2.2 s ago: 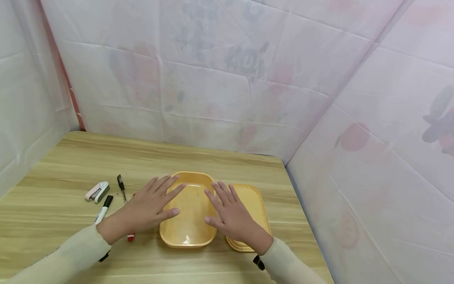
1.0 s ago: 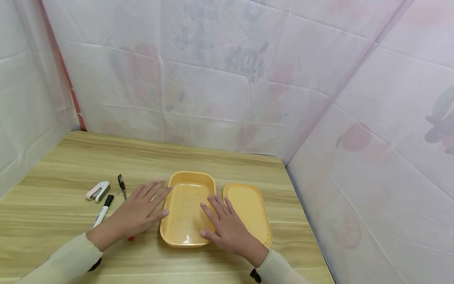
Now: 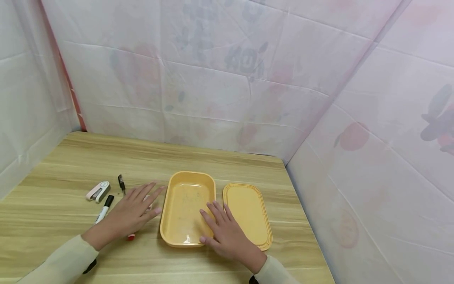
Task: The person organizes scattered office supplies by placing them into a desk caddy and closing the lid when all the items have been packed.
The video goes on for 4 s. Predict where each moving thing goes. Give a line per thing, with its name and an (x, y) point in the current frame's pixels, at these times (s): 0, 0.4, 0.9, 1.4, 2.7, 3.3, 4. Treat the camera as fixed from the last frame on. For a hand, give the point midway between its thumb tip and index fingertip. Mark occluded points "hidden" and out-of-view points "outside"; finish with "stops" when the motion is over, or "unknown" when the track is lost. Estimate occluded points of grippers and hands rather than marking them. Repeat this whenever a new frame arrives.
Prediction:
left hand: (163, 200) (162, 200) (160, 200) (161, 202) (156, 208) (155, 207) (155, 203)

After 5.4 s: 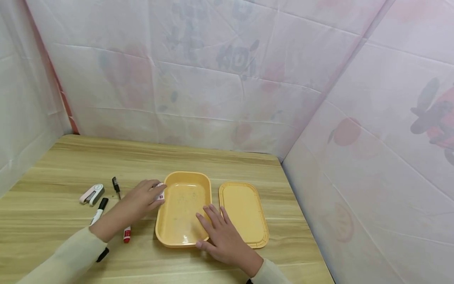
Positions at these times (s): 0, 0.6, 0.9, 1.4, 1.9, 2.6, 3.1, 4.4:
small white eraser: (160, 192) (173, 198) (178, 203) (179, 207) (179, 211) stops
left hand: (167, 195) (182, 201) (186, 207) (186, 213) (184, 217) (188, 216) (190, 210) (174, 199)

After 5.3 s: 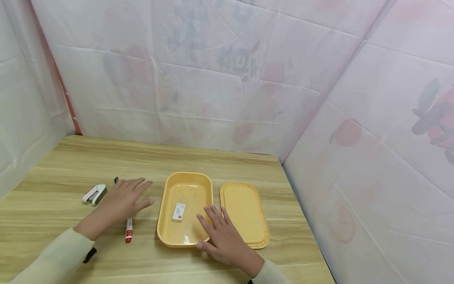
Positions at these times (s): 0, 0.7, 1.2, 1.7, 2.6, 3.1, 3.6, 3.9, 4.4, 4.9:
pink and white mini stapler: (95, 194) (95, 194) hidden hidden hidden hidden (96, 192) (96, 191) (98, 190) (103, 188)
left hand: (154, 192) (141, 191) (132, 189) (123, 188) (114, 189) (109, 190) (105, 190) (104, 189) (107, 187) (113, 184)

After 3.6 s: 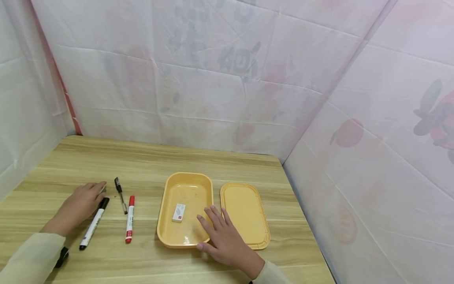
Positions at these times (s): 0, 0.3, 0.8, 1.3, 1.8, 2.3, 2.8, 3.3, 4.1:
pink and white mini stapler: (96, 192) (97, 192) (98, 190) (103, 188) (114, 186) (129, 186) (139, 186) (146, 185) (163, 185)
left hand: (105, 190) (105, 190) (107, 187) (113, 185) (124, 183) (138, 183) (148, 182) (155, 181) (172, 182)

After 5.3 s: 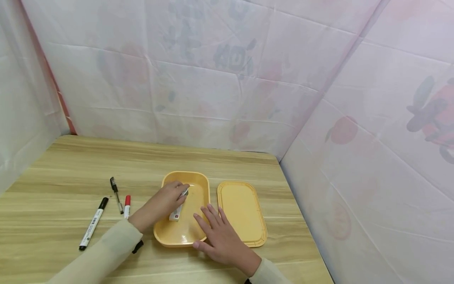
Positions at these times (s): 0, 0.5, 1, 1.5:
pink and white mini stapler: (181, 195) (189, 200) (192, 206) (193, 209)
left hand: (190, 193) (198, 199) (202, 208) (203, 209)

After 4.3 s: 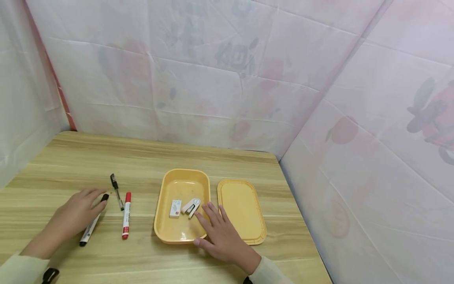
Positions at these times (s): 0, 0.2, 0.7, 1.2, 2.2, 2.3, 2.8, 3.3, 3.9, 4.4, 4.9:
white marker with black cap: (94, 220) (94, 220) (94, 220) (94, 220) (94, 219) (94, 219) (95, 217) (98, 213) (109, 208) (117, 204) (129, 197)
left hand: (109, 199) (107, 201) (105, 203) (105, 205) (102, 205) (102, 204) (103, 202) (108, 199) (120, 193) (129, 189) (140, 181)

